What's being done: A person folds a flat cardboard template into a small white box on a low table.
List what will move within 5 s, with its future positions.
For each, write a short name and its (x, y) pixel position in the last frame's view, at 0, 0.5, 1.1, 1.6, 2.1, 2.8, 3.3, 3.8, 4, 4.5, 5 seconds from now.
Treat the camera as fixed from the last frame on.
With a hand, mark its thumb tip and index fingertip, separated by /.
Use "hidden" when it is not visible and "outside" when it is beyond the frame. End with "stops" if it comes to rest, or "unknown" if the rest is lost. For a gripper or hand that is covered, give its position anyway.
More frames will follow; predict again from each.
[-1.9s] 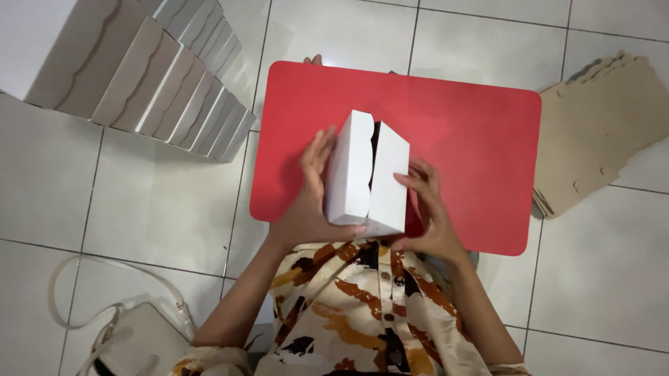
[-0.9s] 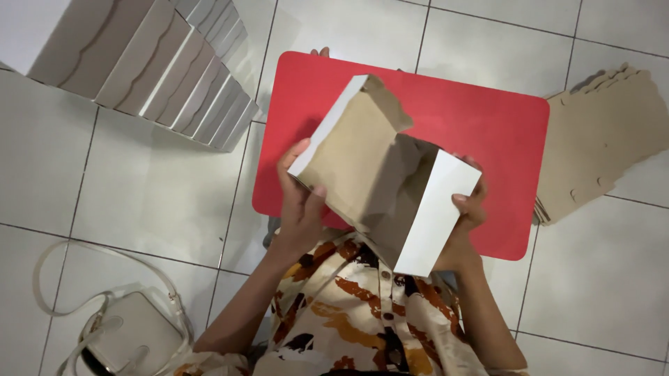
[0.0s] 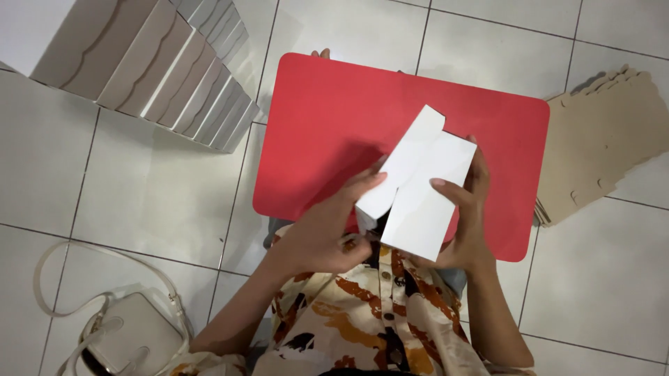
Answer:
white cardboard box with scalloped lid: (416, 186) (417, 178) (423, 174) (442, 171) (406, 186) (393, 198) (397, 198) (392, 158) (367, 17) outside outside
left hand: (366, 247)/(382, 172) (367, 241)/(385, 176) (370, 237)/(390, 187) (410, 257)/(410, 178) (386, 253)/(382, 191) (363, 204)/(345, 165) (360, 205)/(339, 167) (374, 204)/(325, 147) (341, 98)/(288, 34) outside outside
right hand: (390, 256)/(435, 178) (397, 238)/(440, 162) (393, 231)/(440, 160) (384, 229)/(470, 169) (433, 223)/(464, 211) (436, 206)/(442, 180) (439, 199)/(433, 177) (440, 159)/(435, 156) (439, 27)/(427, 14) outside outside

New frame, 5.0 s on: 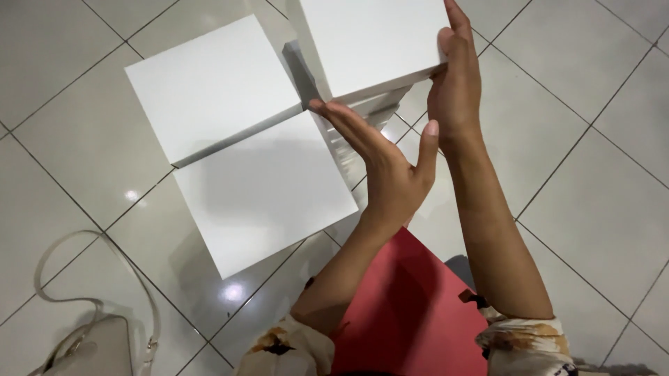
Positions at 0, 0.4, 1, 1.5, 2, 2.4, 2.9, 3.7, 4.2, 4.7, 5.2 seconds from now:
white cardboard box with scalloped lid: (371, 44) (351, 41) (392, 83) (392, 83) hidden hidden hidden hidden hidden hidden hidden
left hand: (433, 126)/(334, 107) (415, 122)/(325, 107) (461, 194)/(382, 167) outside/(509, 341) outside (543, 375)/(577, 364) outside outside outside outside outside
right hand: (448, 38)/outside (432, 25)/(420, 1) (513, 99)/(483, 68) (550, 364)/(559, 337) outside outside/(586, 371) outside outside outside outside outside

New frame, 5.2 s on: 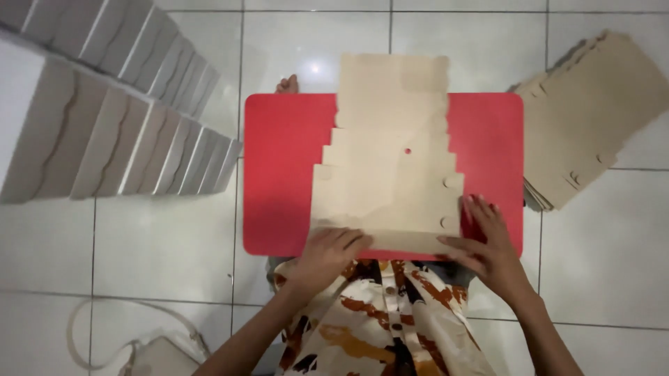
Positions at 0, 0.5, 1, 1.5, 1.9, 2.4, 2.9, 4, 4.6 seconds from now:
brown and white cardboard box template: (390, 157) (371, 161) (372, 163) (378, 173) (386, 188) (380, 179) stops
left hand: (361, 244)/(366, 241) (381, 209)/(381, 177) (338, 213)/(297, 166) (333, 236)/(346, 219) (341, 198)/(314, 168) (358, 179)/(351, 146) (355, 167)/(346, 134) (371, 168)/(362, 130) (358, 157)/(349, 124)
right hand: (447, 253)/(440, 240) (395, 208)/(426, 177) (428, 221)/(486, 175) (436, 235)/(426, 227) (452, 189)/(472, 163) (411, 178)/(419, 151) (418, 163)/(424, 137) (394, 161)/(402, 134) (429, 155)/(433, 132)

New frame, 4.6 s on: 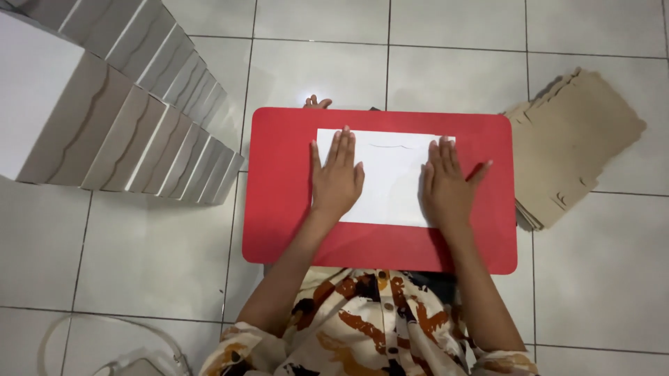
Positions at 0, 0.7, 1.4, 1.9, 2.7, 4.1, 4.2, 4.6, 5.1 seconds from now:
brown and white cardboard box template: (385, 178) (393, 173) (392, 200) (375, 199) (364, 200) (358, 202) (350, 198) (375, 205) (384, 216)
left hand: (360, 166)/(352, 135) (391, 126)/(397, 126) (383, 168)/(369, 155) (413, 209)/(402, 206) (413, 206)/(415, 202) (342, 153)/(341, 144) (358, 172)/(347, 158) (399, 218)/(397, 202) (384, 223)/(388, 228)
right hand: (428, 165)/(432, 143) (516, 162)/(510, 134) (468, 185)/(467, 182) (454, 198)/(440, 195) (424, 204)/(428, 207) (421, 217)/(436, 202) (431, 207)/(448, 190) (412, 219)/(450, 181) (435, 203)/(439, 181)

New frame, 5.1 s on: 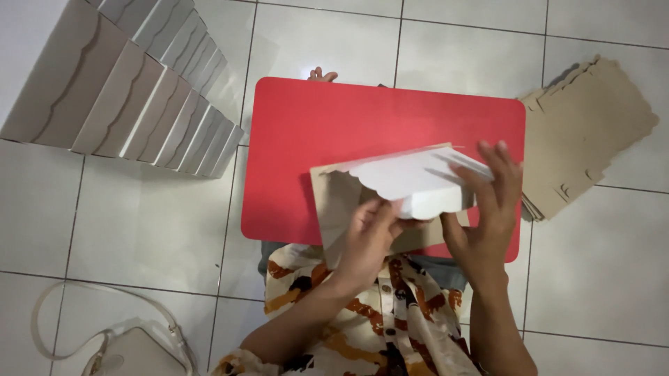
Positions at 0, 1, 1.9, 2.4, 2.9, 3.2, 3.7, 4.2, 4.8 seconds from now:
brown and white cardboard box template: (392, 198) (421, 173) (376, 187) (363, 167) (373, 165) (373, 166) (375, 169) (375, 174) (383, 180)
left hand: (392, 206)/(394, 211) (387, 202)/(396, 201) (385, 248)/(419, 223) (362, 191)/(396, 198) (380, 225)/(394, 195) (379, 225)/(394, 190) (385, 233)/(401, 203) (368, 233)/(390, 194) (308, 184)/(331, 197)
right hand: (447, 188)/(454, 164) (364, 196)/(391, 180) (392, 247)/(394, 247) (401, 223)/(407, 219) (400, 204)/(409, 210) (399, 203)/(407, 209) (400, 209)/(406, 190) (408, 215)/(412, 204) (461, 196)/(472, 181)

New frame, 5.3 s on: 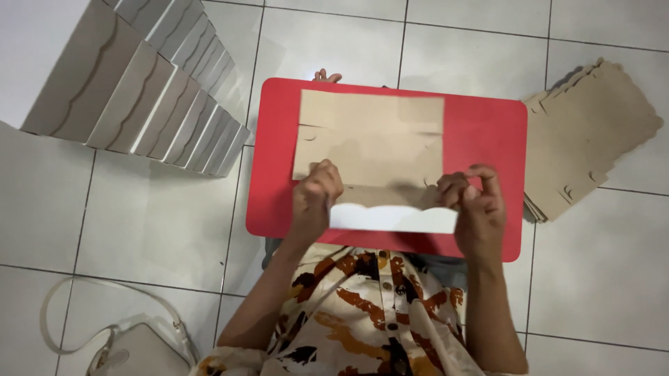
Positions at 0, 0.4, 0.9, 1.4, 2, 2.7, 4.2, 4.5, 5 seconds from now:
brown and white cardboard box template: (376, 167) (363, 174) (362, 174) (362, 177) (357, 190) (355, 191) (343, 132) (334, 131) (319, 123)
left hand: (307, 185)/(332, 206) (305, 157)/(302, 151) (384, 156)/(379, 143) (421, 199)/(395, 144) (417, 134)/(414, 119) (404, 138)/(414, 128) (378, 180)/(392, 166) (372, 176)/(381, 163) (351, 174)/(321, 159)
right hand: (470, 188)/(469, 176) (452, 183)/(457, 168) (427, 92)/(443, 82) (416, 77)/(414, 64) (403, 154)/(419, 133) (414, 206)/(407, 200) (425, 163)/(428, 161) (400, 180)/(405, 179) (387, 181)/(391, 181)

